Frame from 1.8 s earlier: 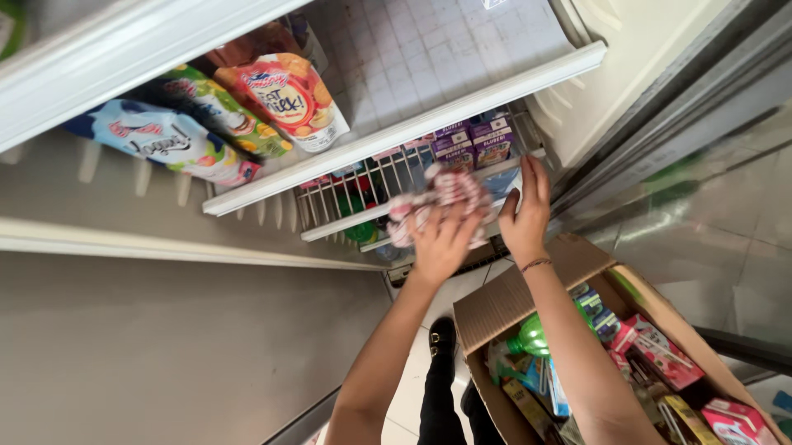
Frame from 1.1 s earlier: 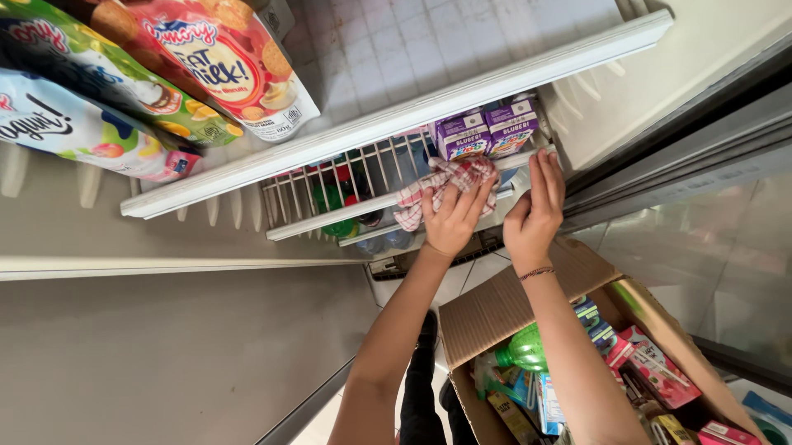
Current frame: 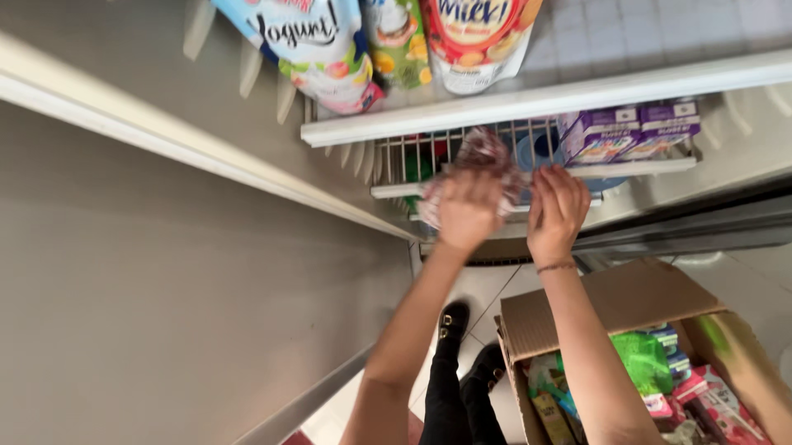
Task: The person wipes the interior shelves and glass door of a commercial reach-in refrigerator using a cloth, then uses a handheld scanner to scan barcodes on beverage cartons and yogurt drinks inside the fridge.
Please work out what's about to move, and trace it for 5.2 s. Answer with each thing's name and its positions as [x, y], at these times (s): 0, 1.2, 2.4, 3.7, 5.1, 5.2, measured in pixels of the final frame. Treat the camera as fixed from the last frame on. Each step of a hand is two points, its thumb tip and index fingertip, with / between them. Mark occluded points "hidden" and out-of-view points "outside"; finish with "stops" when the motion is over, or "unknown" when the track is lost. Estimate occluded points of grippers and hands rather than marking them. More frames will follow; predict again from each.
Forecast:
red and white checkered cloth: [476, 173] [665, 279] outside stops
left hand: [500, 196]/[496, 176] [633, 248]/[635, 244] [760, 371]/outside outside outside outside
right hand: [536, 189]/[537, 173] [656, 268]/[635, 245] outside outside outside outside

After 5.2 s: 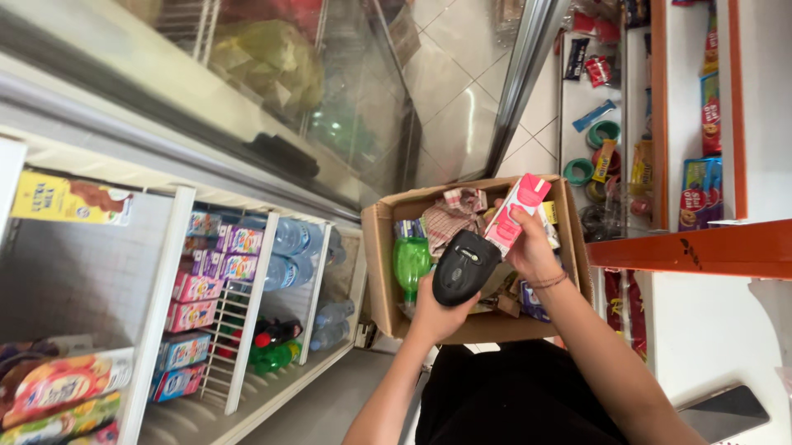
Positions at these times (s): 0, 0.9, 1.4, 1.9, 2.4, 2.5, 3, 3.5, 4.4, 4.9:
black handheld barcode scanner: [465, 268] [454, 309] [288, 416] outside outside outside outside outside outside [355, 331]
pink strawberry yogurt drink carton: [517, 213] [485, 220] [310, 291] outside outside outside outside outside outside outside
left hand: [478, 296]/[470, 274] [468, 330]/[460, 319] [320, 439]/[260, 379] outside outside outside outside outside outside [367, 349]/[361, 338]
right hand: [514, 210]/[511, 191] [480, 225]/[474, 192] [316, 345]/[292, 276] outside outside outside outside outside outside [389, 330]/[388, 315]

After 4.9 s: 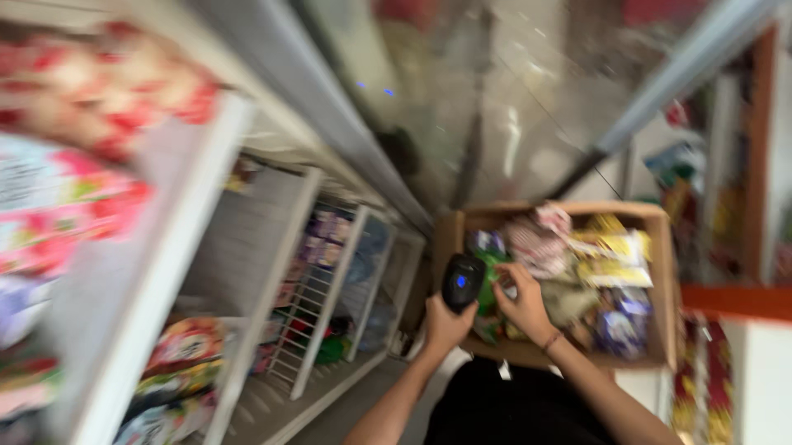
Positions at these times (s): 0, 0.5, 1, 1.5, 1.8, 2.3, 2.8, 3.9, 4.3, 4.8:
black handheld barcode scanner: [462, 282] [559, 254] [583, 230] [590, 247] [588, 261] [584, 289] [512, 281] [307, 280] [302, 269] [281, 260]
yellow Ultra Milk carton: [613, 244] [613, 244] [611, 242] [637, 242] [627, 230] [597, 213] [535, 216] [304, 197] [303, 185] [275, 168]
left hand: [477, 301]/[467, 291] [567, 277]/[562, 269] [596, 235]/[599, 226] [602, 271]/[600, 250] [605, 291]/[595, 277] [603, 312]/[591, 306] [542, 299]/[524, 284] [337, 282]/[285, 251] [328, 277]/[286, 246] [312, 267]/[277, 246]
right hand: [495, 286]/[495, 270] [625, 243]/[654, 220] [614, 257]/[623, 233] [626, 257]/[624, 239] [626, 249]/[609, 231] [604, 224]/[581, 211] [542, 243]/[535, 224] [298, 224]/[303, 190] [301, 219]/[297, 181] [272, 207]/[272, 159]

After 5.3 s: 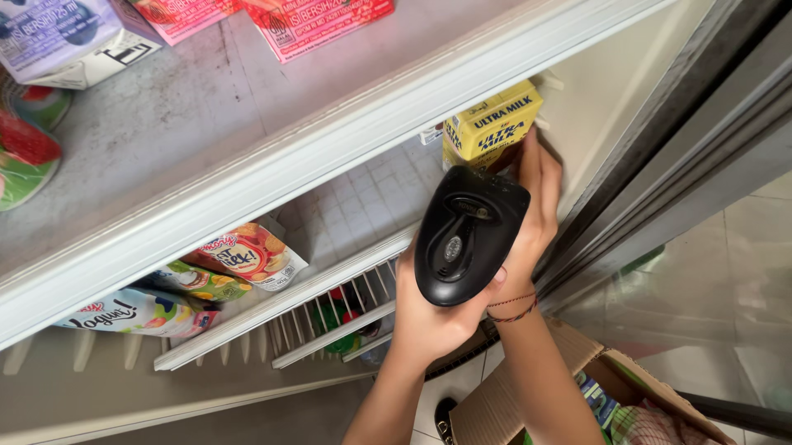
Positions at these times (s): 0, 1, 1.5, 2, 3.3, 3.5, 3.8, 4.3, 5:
black handheld barcode scanner: [469, 235] [557, 365] [693, 438] [714, 424] outside outside outside outside [479, 416]
yellow Ultra Milk carton: [491, 125] [472, 116] stops
yellow Ultra Milk carton: outside outside outside outside outside outside outside [785, 423] [516, 319]
left hand: [500, 272]/[476, 231] [584, 392]/[574, 384] outside/[695, 422] outside/[712, 424] outside outside outside outside [526, 436]/[510, 388]
right hand: [482, 174]/[539, 123] [628, 353]/[649, 335] [644, 423]/[672, 400] outside outside outside outside outside/[737, 368] [507, 314]/[538, 276]

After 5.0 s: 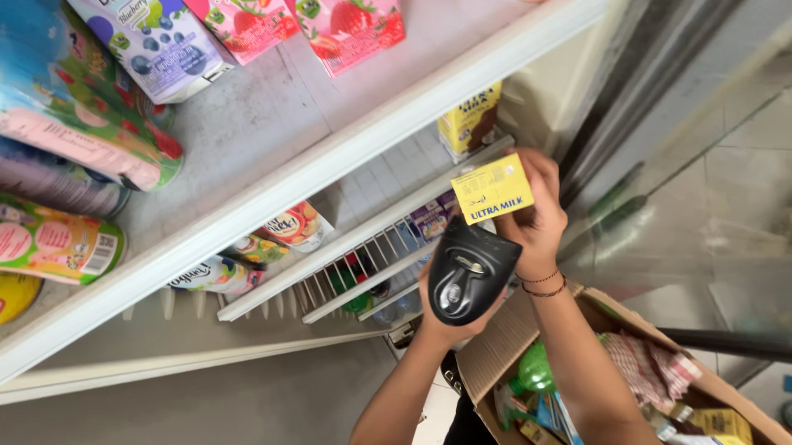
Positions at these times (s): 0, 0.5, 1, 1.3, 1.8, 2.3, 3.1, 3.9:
black handheld barcode scanner: [471, 272] [437, 260] [419, 239] [421, 237] [422, 226] [443, 206] [459, 189] [586, 305]
yellow Ultra Milk carton: [493, 190] [459, 170] [431, 150] [431, 153] [422, 153] [435, 137] [453, 74] [453, 74]
left hand: [507, 283]/[493, 247] [456, 267]/[436, 214] [440, 248]/[427, 210] [442, 246]/[428, 209] [441, 240]/[427, 196] [458, 217]/[433, 166] [488, 192]/[443, 147] [595, 328]/[584, 292]
right hand: [487, 194]/[506, 158] [487, 184]/[493, 153] [423, 183]/[454, 141] [426, 186]/[454, 149] [426, 176]/[451, 141] [443, 157]/[463, 120] [479, 150]/[495, 117] [614, 319]/[648, 300]

